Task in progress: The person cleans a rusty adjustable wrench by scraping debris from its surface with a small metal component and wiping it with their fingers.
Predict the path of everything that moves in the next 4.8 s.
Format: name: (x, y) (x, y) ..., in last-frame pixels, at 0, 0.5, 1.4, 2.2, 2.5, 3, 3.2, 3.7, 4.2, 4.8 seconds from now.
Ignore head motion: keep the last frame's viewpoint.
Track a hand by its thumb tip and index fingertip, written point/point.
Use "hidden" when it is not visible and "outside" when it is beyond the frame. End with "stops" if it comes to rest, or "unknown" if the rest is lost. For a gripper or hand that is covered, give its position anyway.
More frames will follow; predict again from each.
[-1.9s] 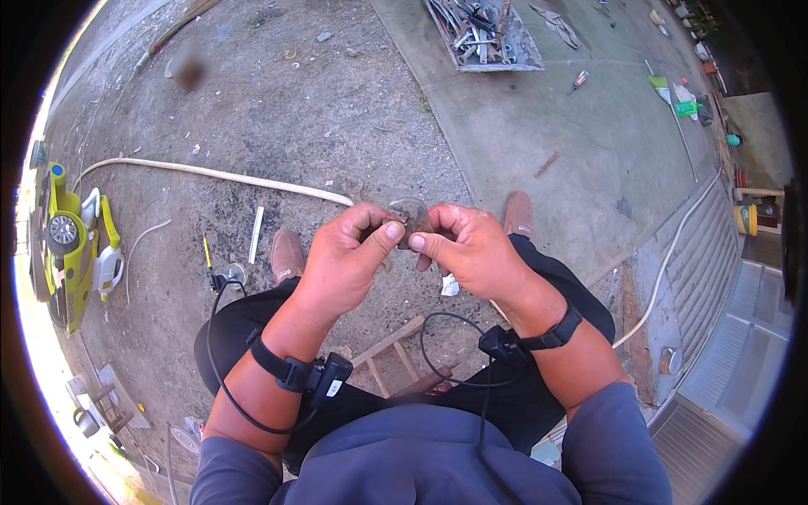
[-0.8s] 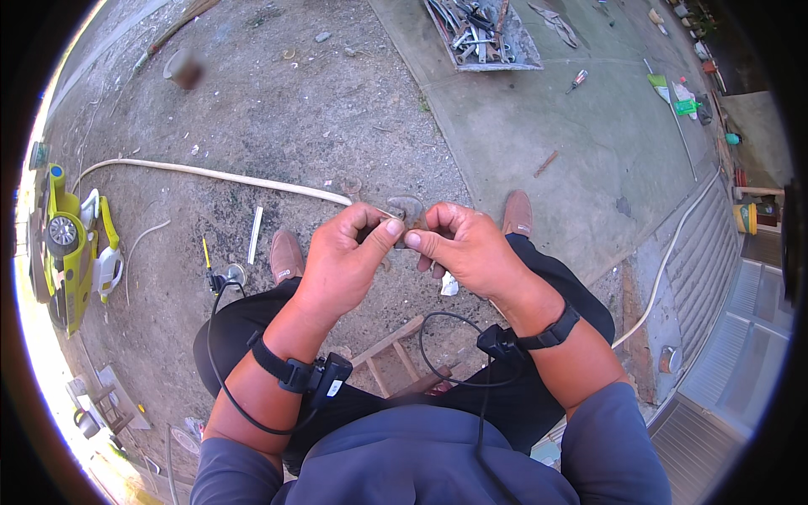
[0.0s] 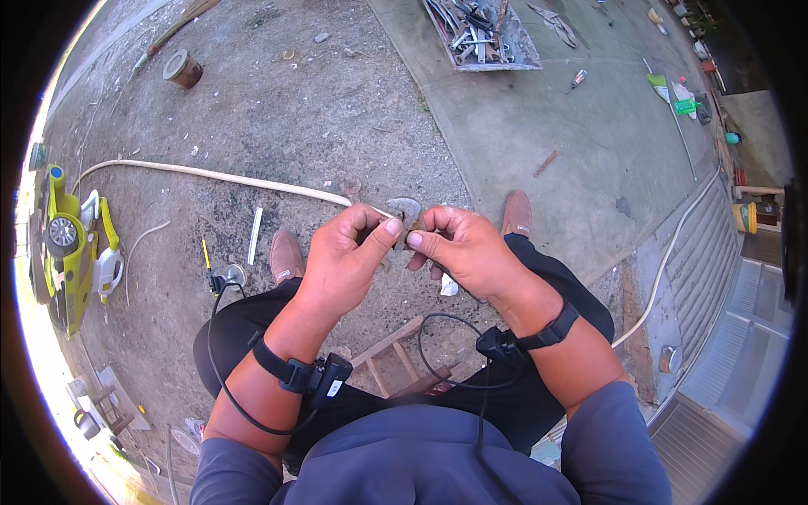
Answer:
rusty adjustable wrench: (413, 223) (413, 222) (416, 223) (430, 216) (428, 225) (424, 229) (425, 229) (427, 214) (435, 208) (432, 209)
left hand: (396, 225)/(392, 233) (396, 225)/(394, 231) (395, 223)/(393, 227) (382, 208)/(400, 220) (386, 217)/(417, 224) (380, 221)/(399, 213) (383, 221)/(394, 211) (381, 207)/(387, 203) (447, 262)/(450, 260) (444, 260)/(447, 265)
right hand: (409, 235)/(415, 242) (409, 235)/(417, 240) (410, 242)/(411, 234) (428, 227)/(434, 213) (426, 239)/(428, 220) (421, 243)/(421, 223) (421, 244)/(422, 219) (424, 226)/(425, 216) (437, 186)/(430, 189) (439, 185)/(428, 187)

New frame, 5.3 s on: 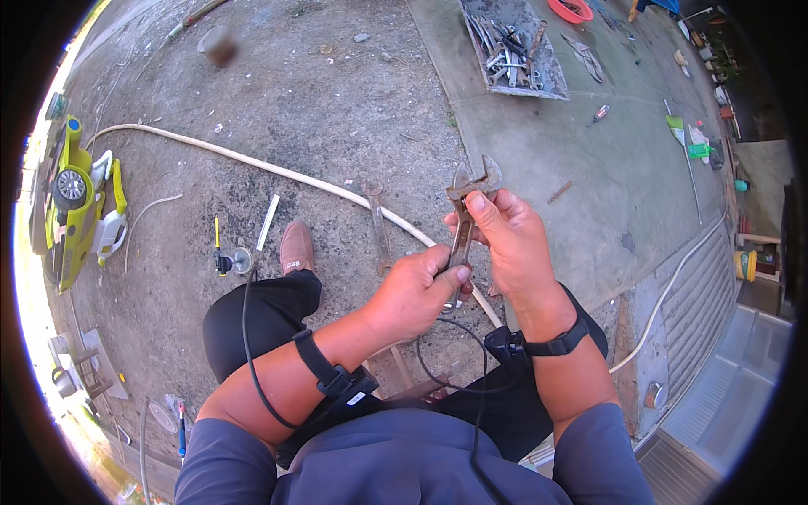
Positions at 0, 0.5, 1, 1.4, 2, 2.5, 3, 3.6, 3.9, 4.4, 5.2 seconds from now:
rusty adjustable wrench: (465, 222) (466, 224) (462, 215) (459, 221) (454, 223) (468, 218) (485, 213) (492, 206) (492, 205) (493, 203) (488, 194)
left hand: (466, 272)/(465, 279) (466, 275)/(464, 281) (425, 193)/(447, 231) (424, 204)/(453, 227) (414, 207)/(446, 233) (393, 184)/(427, 210) (414, 196)/(423, 192) (418, 200)/(424, 199) (424, 206)/(426, 198) (425, 208)/(426, 199) (457, 251)/(452, 237)
right hand: (472, 196)/(465, 199) (474, 200)/(464, 203) (456, 230)/(468, 221) (454, 235)/(463, 223) (447, 241)/(459, 224) (462, 226)/(468, 214) (466, 221)/(480, 203) (477, 209)/(493, 197) (480, 210)/(490, 201) (481, 209)/(493, 197) (482, 199)/(483, 193)

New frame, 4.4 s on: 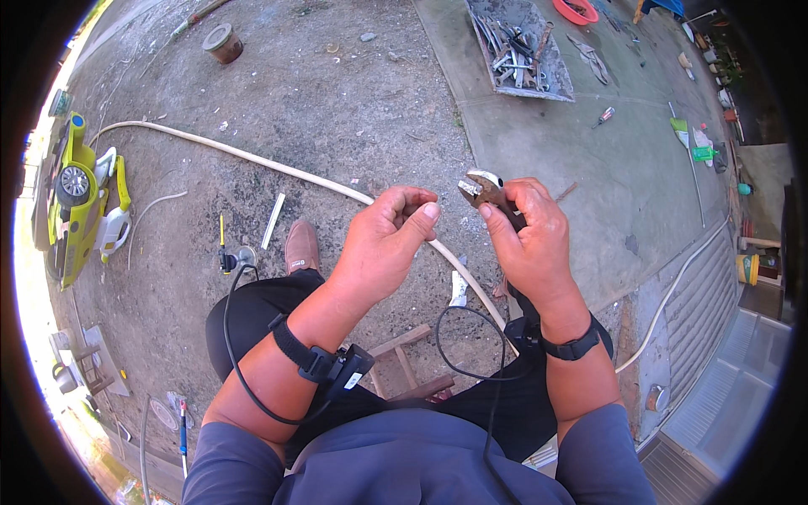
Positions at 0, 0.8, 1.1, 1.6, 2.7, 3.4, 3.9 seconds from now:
rusty adjustable wrench: (501, 203) (496, 195) (497, 211) (501, 217) (497, 225) (489, 230) (465, 248)
left hand: (433, 208)/(434, 199) (464, 251)/(459, 237) (464, 250)/(457, 235) (462, 246)/(456, 232) (459, 245)/(453, 231) (443, 211)/(442, 190) (454, 246)/(468, 183)
right hand: (489, 210)/(501, 198) (490, 200)/(490, 194) (491, 197)/(483, 192) (498, 188)/(492, 195) (492, 196)/(484, 200) (485, 201)/(479, 205) (472, 235)/(459, 242)

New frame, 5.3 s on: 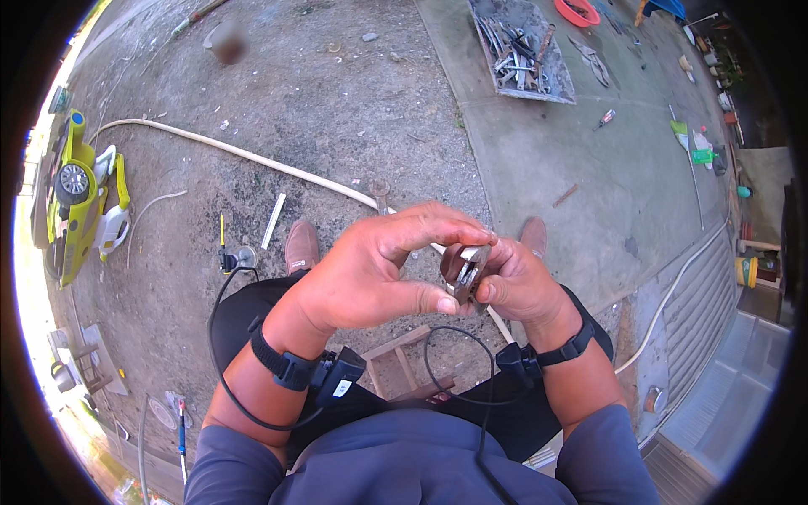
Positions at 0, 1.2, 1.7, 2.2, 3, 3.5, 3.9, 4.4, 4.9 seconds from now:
rusty adjustable wrench: (468, 275) (464, 269) (461, 266) (460, 265) (461, 257) (488, 223) stops
left hand: (450, 318)/(479, 241) (448, 305)/(474, 227) (445, 297)/(470, 224) (447, 284)/(463, 212) (447, 236)/(455, 182) (483, 295)/(477, 289) (482, 291)/(475, 299) (483, 295)/(475, 298) (479, 293)/(468, 296)
right hand: (477, 288)/(452, 275) (467, 283)/(447, 274) (461, 277)/(454, 277) (463, 267)/(457, 268) (468, 241)/(462, 247) (501, 198)/(488, 195) (507, 194)/(487, 189) (506, 195)/(487, 197) (515, 187)/(488, 199)

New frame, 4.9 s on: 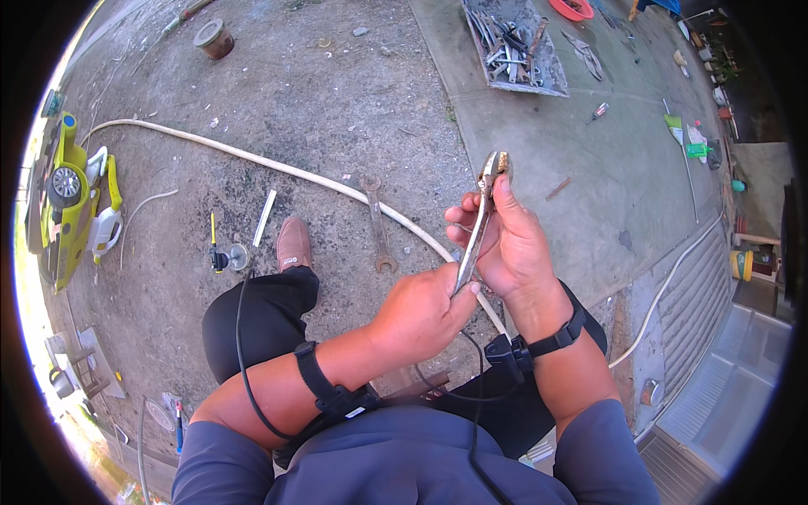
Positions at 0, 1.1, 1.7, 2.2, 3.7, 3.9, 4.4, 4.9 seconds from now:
rusty adjustable wrench: (481, 221) (480, 217) (479, 218) (477, 219) (458, 286) (456, 285) (450, 287) (449, 287)
left hand: (472, 287)/(460, 290) (479, 287)/(470, 302) (478, 288)/(468, 303) (469, 287)/(474, 291) (446, 270)/(461, 218) (444, 270)/(456, 212) (439, 277)/(452, 215) (437, 279)/(450, 217)
right hand: (507, 179)/(479, 192) (503, 179)/(478, 180) (498, 188)/(480, 179) (495, 185)/(476, 185) (467, 257)/(438, 287) (469, 247)/(437, 272) (461, 265)/(426, 274) (453, 269)/(431, 274)

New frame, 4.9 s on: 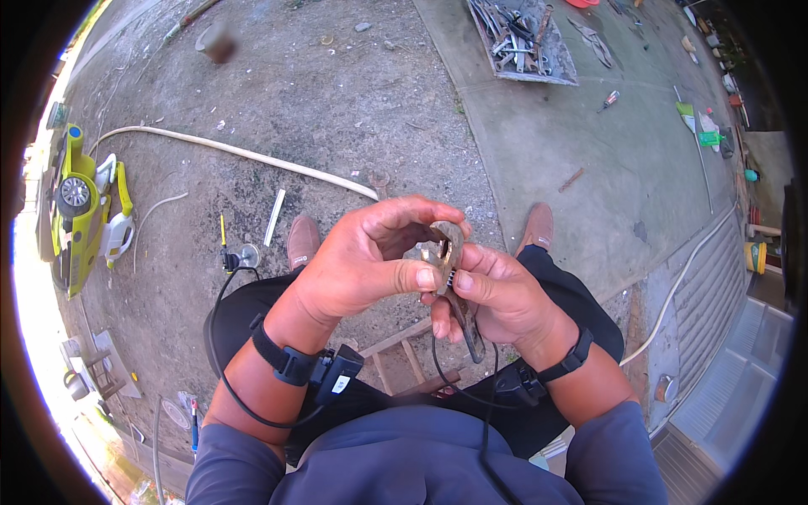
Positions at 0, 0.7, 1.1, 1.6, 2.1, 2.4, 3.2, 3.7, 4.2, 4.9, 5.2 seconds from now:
rusty adjustable wrench: (452, 288) (449, 285) (448, 281) (446, 278) (452, 264) (469, 250) (462, 240) (467, 253) (468, 258) (470, 251) (463, 231)
left hand: (437, 281)/(453, 214) (439, 286)/(457, 219) (437, 291)/(459, 220) (437, 285)/(458, 219) (441, 254)/(454, 200) (418, 204)/(432, 178) (440, 219)/(427, 248) (449, 240)/(427, 259) (453, 246)/(433, 256) (440, 220)/(424, 261) (428, 202)/(423, 251)
right hand: (456, 269)/(434, 274) (455, 276)/(430, 275) (457, 280)/(434, 282) (452, 275)/(439, 282) (454, 253)/(444, 262) (468, 227)/(460, 236) (463, 241)/(467, 231) (459, 255)/(466, 241) (458, 256)/(465, 246) (454, 260)/(455, 240) (455, 243)/(458, 235)

